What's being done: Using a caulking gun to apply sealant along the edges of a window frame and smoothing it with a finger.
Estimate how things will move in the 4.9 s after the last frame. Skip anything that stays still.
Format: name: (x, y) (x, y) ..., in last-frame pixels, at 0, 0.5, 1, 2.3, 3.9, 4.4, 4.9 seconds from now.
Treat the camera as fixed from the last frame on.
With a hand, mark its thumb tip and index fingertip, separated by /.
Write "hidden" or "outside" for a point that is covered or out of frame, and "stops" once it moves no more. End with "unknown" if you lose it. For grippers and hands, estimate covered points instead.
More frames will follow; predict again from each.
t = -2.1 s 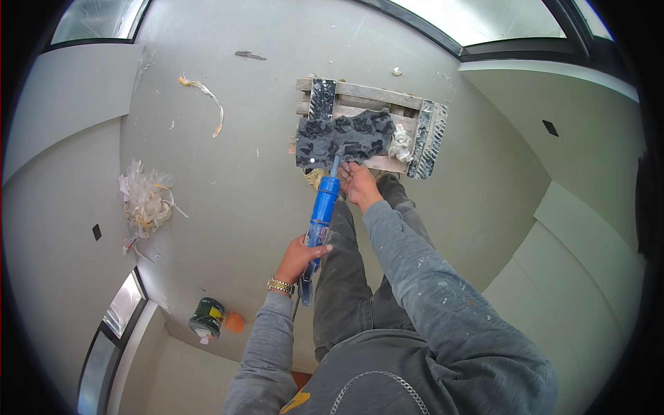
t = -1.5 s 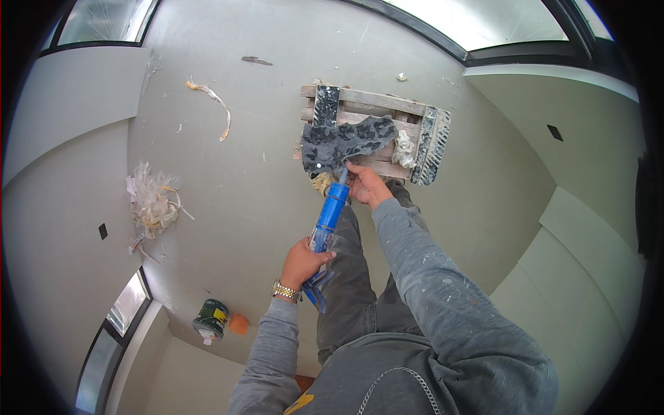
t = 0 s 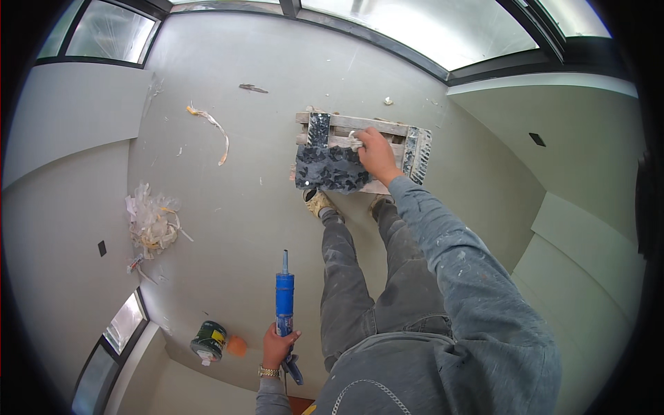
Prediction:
blue caulking gun with sealant cartridge: (284, 307) (289, 313) (291, 309) (620, 172) (436, 377) hidden hidden
crumpled white wiping wad: (355, 140) (315, 132) (309, 136) stops
left hand: (299, 333)/(288, 332) (306, 337)/(297, 337) (307, 335)/(298, 335) (585, 219)/(580, 203) (453, 412)/(446, 398) unknown
right hand: (364, 146)/(359, 135) (328, 135)/(328, 121) (421, 164)/(419, 161) (595, 148)/(590, 150) (497, 265)/(496, 261) (531, 235)/(521, 240) (497, 184)/(489, 189)

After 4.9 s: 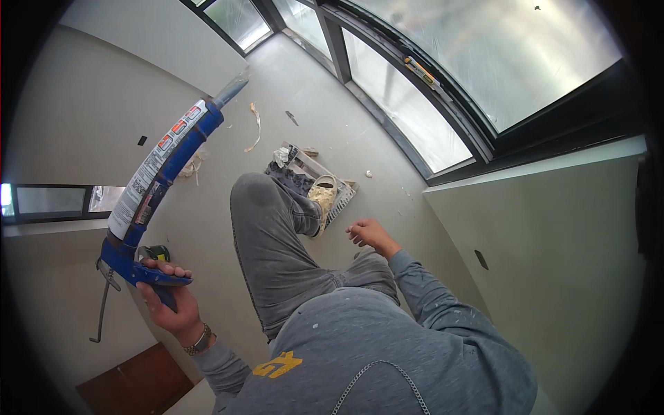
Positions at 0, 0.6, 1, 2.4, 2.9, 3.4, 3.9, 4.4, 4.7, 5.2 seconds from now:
blue caulking gun with sealant cartridge: (154, 182) (208, 215) (204, 220) (208, 206) (218, 141) (255, 103) outside hidden hidden hidden
dark grey patterned rag: (292, 181) (292, 181) (285, 185) (271, 172) (271, 172) hidden hidden hidden hidden hidden
left hand: (139, 284)/(151, 262) (185, 276)/(198, 265) (181, 277)/(193, 265) (186, 268)/(201, 258) (196, 197)/(211, 189) (198, 168)/(222, 159) (92, 18)/(136, 2) unknown
right hand: (350, 228)/(347, 233) (314, 178)/(317, 175) (303, 182)/(307, 182) (310, 172)/(305, 169) (377, 221)/(371, 218) (327, 136)/(316, 132) unknown

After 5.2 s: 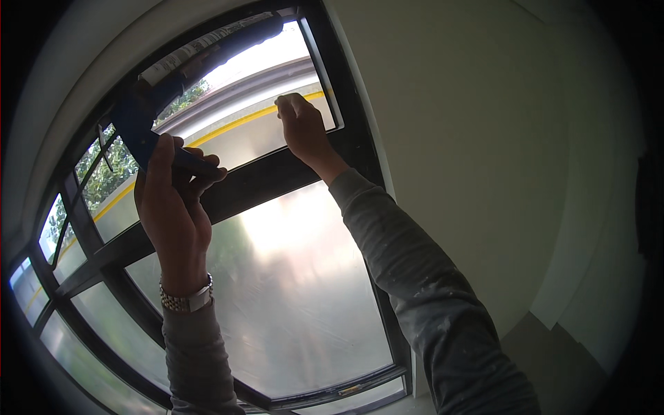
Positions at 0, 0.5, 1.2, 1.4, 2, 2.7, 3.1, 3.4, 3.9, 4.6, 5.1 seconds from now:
blue caulking gun with sealant cartridge: (187, 60) outside outside outside outside outside outside outside outside outside (264, 10)
left hand: (161, 138)/(180, 138) (203, 12)/(209, 20) outside (256, 3)/(261, 7) (258, 6)/(257, 14) (255, 9)/(254, 22) (250, 12)/(247, 24) (252, 15)/(249, 27) (250, 28)/(248, 39) (251, 41)/(247, 52) (246, 68)/(243, 79)
right hand: (282, 99)/(281, 108) (292, 128)/(292, 121) outside outside outside outside outside outside outside outside (302, 6)/(292, 11)

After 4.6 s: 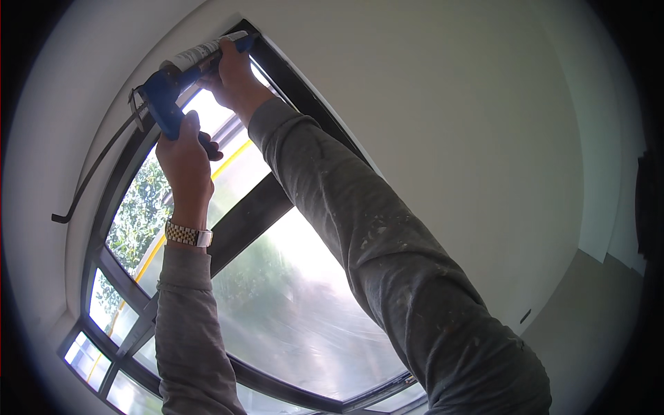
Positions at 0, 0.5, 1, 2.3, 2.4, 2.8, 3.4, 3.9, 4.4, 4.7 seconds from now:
blue caulking gun with sealant cartridge: (194, 64) (199, 76) (205, 86) (210, 92) (210, 95) (213, 97) (227, 116) (231, 122) stops
left hand: (195, 112)/(198, 120) (202, 134)/(204, 142) (205, 147)/(209, 156) (209, 152)/(216, 159) (210, 154)/(216, 162) (213, 162)/(217, 179) (231, 187)/(233, 205) (229, 188)/(237, 188) (237, 192)/(240, 208) (219, 187)/(223, 181)
right hand: (224, 42)/(213, 46) (231, 54)/(230, 57) (240, 58)/(250, 68) (243, 63)/(261, 63) (243, 63)/(260, 63) (247, 67)/(265, 68) (259, 85)/(276, 82) (262, 90)/(281, 87) stops

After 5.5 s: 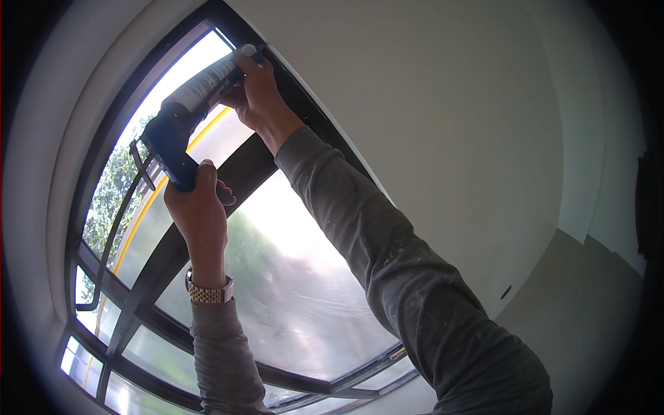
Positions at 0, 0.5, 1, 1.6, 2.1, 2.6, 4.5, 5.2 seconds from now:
blue caulking gun with sealant cartridge: (201, 89) (209, 100) (229, 127) (258, 157) (270, 172) (273, 174) (373, 255) (378, 267)
left hand: (206, 160)/(208, 169) (217, 178)/(219, 186) (244, 210)/(246, 217) (272, 239)/(274, 253) (281, 252)/(283, 262) (286, 247)/(287, 252) (379, 316)/(371, 317) (380, 324)/(372, 320)
right hand: (237, 55)/(251, 54) (244, 61)/(254, 59) (265, 80)/(267, 79) (288, 111)/(290, 103) (295, 126)/(289, 122) (298, 126)/(294, 116) (374, 213)/(363, 208) (378, 227)/(368, 217)

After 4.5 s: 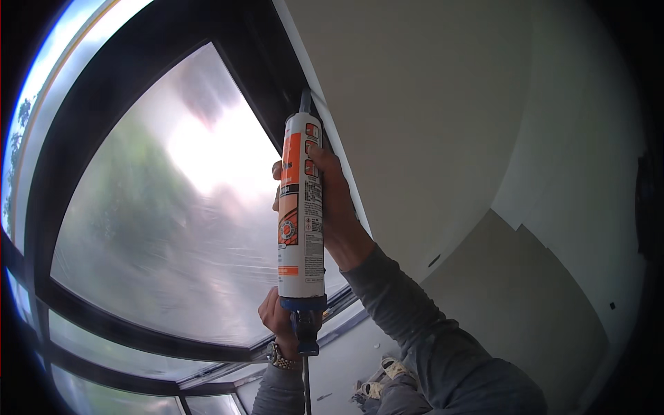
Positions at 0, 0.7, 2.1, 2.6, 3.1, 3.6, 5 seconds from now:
blue caulking gun with sealant cartridge: (302, 213) (306, 229) (338, 284) (349, 290) (351, 293) (351, 291) (364, 300)
left hand: (306, 297)/(296, 297) (307, 302)/(297, 297) (339, 331)/(330, 332) (347, 331)/(338, 334) (349, 329)/(341, 331) (349, 326)/(340, 324) (358, 323)/(354, 325)
right hand: (312, 149)/(294, 140) (315, 170)/(299, 155) (344, 252)/(320, 261) (354, 260)/(333, 265) (354, 264)/(335, 260) (357, 262)/(335, 268) (364, 280)/(357, 263)

